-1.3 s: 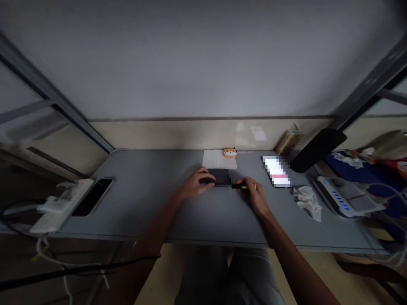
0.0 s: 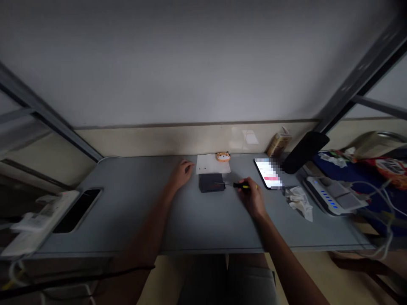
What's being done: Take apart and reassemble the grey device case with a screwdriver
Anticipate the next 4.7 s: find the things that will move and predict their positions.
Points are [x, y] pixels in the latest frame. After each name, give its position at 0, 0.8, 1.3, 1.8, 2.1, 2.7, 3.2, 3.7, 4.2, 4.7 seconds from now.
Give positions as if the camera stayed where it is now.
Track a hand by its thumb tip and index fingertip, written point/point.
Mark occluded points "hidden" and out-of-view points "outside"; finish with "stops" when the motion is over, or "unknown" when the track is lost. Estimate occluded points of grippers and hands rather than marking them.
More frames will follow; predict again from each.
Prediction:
black and yellow screwdriver: [241, 186] [239, 174] [232, 174] [227, 182] [235, 174] [238, 171] [238, 170] [238, 181] [240, 181] [237, 185]
grey case cover: [212, 182] [209, 186] [199, 187] [201, 187] [201, 188] [201, 188] [202, 188] [210, 186] [214, 182] [217, 182]
left hand: [192, 165]/[195, 166] [206, 187]/[209, 179] [199, 175]/[209, 177] [205, 175]/[210, 179] [215, 184]/[214, 186] [205, 166]/[204, 167] [207, 188]/[207, 178] [205, 198]/[206, 181] [211, 195]/[212, 178] [216, 195]/[216, 175]
right hand: [247, 176]/[239, 184] [246, 162]/[238, 173] [236, 158]/[230, 173] [227, 165]/[225, 181] [240, 160]/[234, 172] [244, 159]/[238, 168] [243, 158]/[237, 168] [238, 168]/[236, 182] [243, 171]/[237, 185] [238, 177]/[230, 187]

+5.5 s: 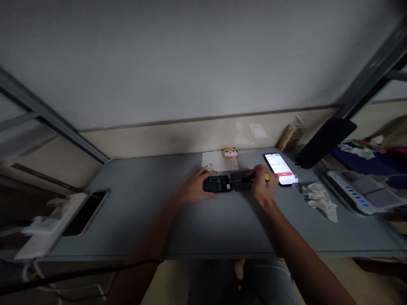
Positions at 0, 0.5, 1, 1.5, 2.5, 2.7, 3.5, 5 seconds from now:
black and yellow screwdriver: [251, 179] [259, 175] [257, 171] [239, 179] [241, 183] [245, 184] [256, 178] [236, 181]
green circuit board: [219, 183] [222, 182] [214, 175] [224, 211] [222, 207] [222, 207] [225, 207] [223, 202]
left hand: [214, 196]/[218, 174] [226, 190]/[226, 169] [221, 182]/[215, 162] [227, 224]/[229, 202] [205, 195]/[206, 198] [208, 197]/[208, 200] [218, 205]/[213, 204] [201, 182]/[201, 190]
right hand: [257, 165]/[247, 179] [273, 163]/[257, 173] [272, 156]/[257, 168] [238, 165]/[232, 180] [245, 161]/[240, 181] [249, 161]/[243, 182] [266, 162]/[256, 175] [242, 165]/[235, 180]

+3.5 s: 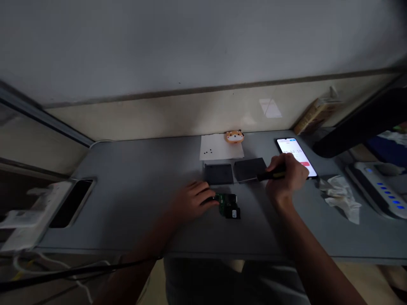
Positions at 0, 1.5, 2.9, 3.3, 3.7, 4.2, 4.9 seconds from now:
black and yellow screwdriver: [270, 175] [243, 176] [252, 188] [258, 185] [251, 189] [266, 181] [267, 182]
left hand: [218, 201]/[213, 199] [199, 173]/[199, 182] [213, 199]/[217, 201] [213, 194]/[215, 199] [207, 189]/[211, 190] [232, 224]/[230, 191] [232, 213]/[232, 192]
right hand: [286, 155]/[271, 172] [252, 157]/[241, 174] [252, 163]/[250, 188] [264, 160]/[255, 183] [253, 166]/[247, 190] [274, 157]/[263, 177] [274, 157]/[266, 178]

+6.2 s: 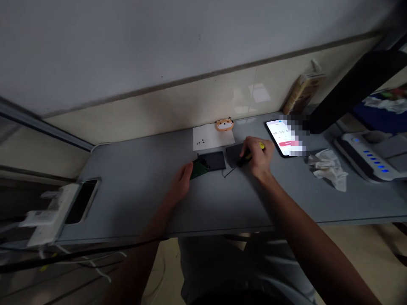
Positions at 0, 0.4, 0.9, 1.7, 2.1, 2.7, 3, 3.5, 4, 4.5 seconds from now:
black and yellow screwdriver: [244, 159] [246, 157] [246, 150] [256, 150] [257, 149] [260, 141] [259, 141] [247, 145] [239, 138] [243, 126]
green circuit board: [200, 168] [195, 166] [203, 178] [220, 195] [217, 189] stops
left hand: [192, 161]/[197, 171] [186, 158]/[191, 171] [200, 171]/[204, 174] [226, 203]/[229, 194] [228, 170]/[225, 164] [225, 138]/[223, 140] [216, 142]/[217, 141] [197, 159]/[200, 162] [194, 152]/[200, 153] [237, 189]/[236, 188]
right hand: [247, 139]/[242, 157] [252, 137]/[243, 155] [257, 125]/[247, 146] [264, 131]/[254, 146] [268, 128]/[255, 145] [275, 130]/[263, 136] [276, 130]/[262, 137] [261, 135]/[247, 141] [252, 128]/[239, 134] [257, 111]/[246, 121]

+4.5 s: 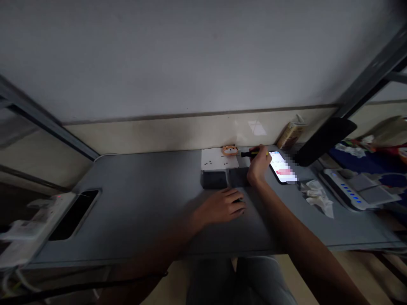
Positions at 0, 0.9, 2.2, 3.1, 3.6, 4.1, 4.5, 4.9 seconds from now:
black and yellow screwdriver: [250, 154] [248, 159] [245, 167] [273, 165] [248, 206] [233, 180] [229, 178] [227, 182]
green circuit board: [234, 206] [234, 206] [234, 206] [234, 206] [232, 200] [216, 178] stops
left hand: [244, 209]/[241, 209] [208, 175]/[211, 177] [205, 173]/[206, 173] [202, 171]/[204, 171] [198, 177]/[198, 181] [200, 179]/[201, 178] stops
right hand: [262, 144]/[253, 151] [262, 149]/[251, 155] [253, 143]/[243, 163] [290, 134]/[274, 161] [237, 209]/[232, 196] [228, 187]/[222, 180] [223, 183]/[219, 178] [222, 188]/[218, 182]

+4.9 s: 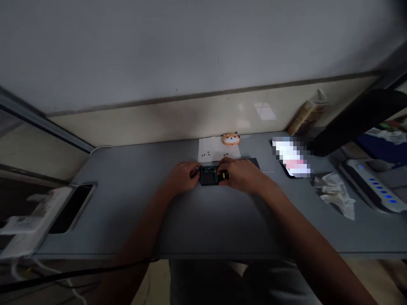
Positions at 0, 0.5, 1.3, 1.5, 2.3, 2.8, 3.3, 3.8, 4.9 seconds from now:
black and yellow screwdriver: [226, 175] [242, 155] [252, 146] [253, 144] [249, 150] [244, 153] [241, 157] [240, 154] [234, 154]
left hand: [198, 172]/[201, 169] [199, 165]/[203, 163] [218, 181]/[221, 166] [218, 182]/[221, 167] [219, 179]/[220, 167] [214, 169]/[216, 170] [214, 169]/[215, 171] [220, 177]/[221, 167] [220, 182]/[221, 167]
right hand: [220, 183]/[216, 175] [225, 152]/[224, 155] [260, 124]/[248, 144] [261, 125]/[250, 144] [260, 123]/[248, 148] [251, 126]/[241, 150] [246, 133]/[239, 155] [232, 143]/[234, 150] [221, 151]/[230, 158]

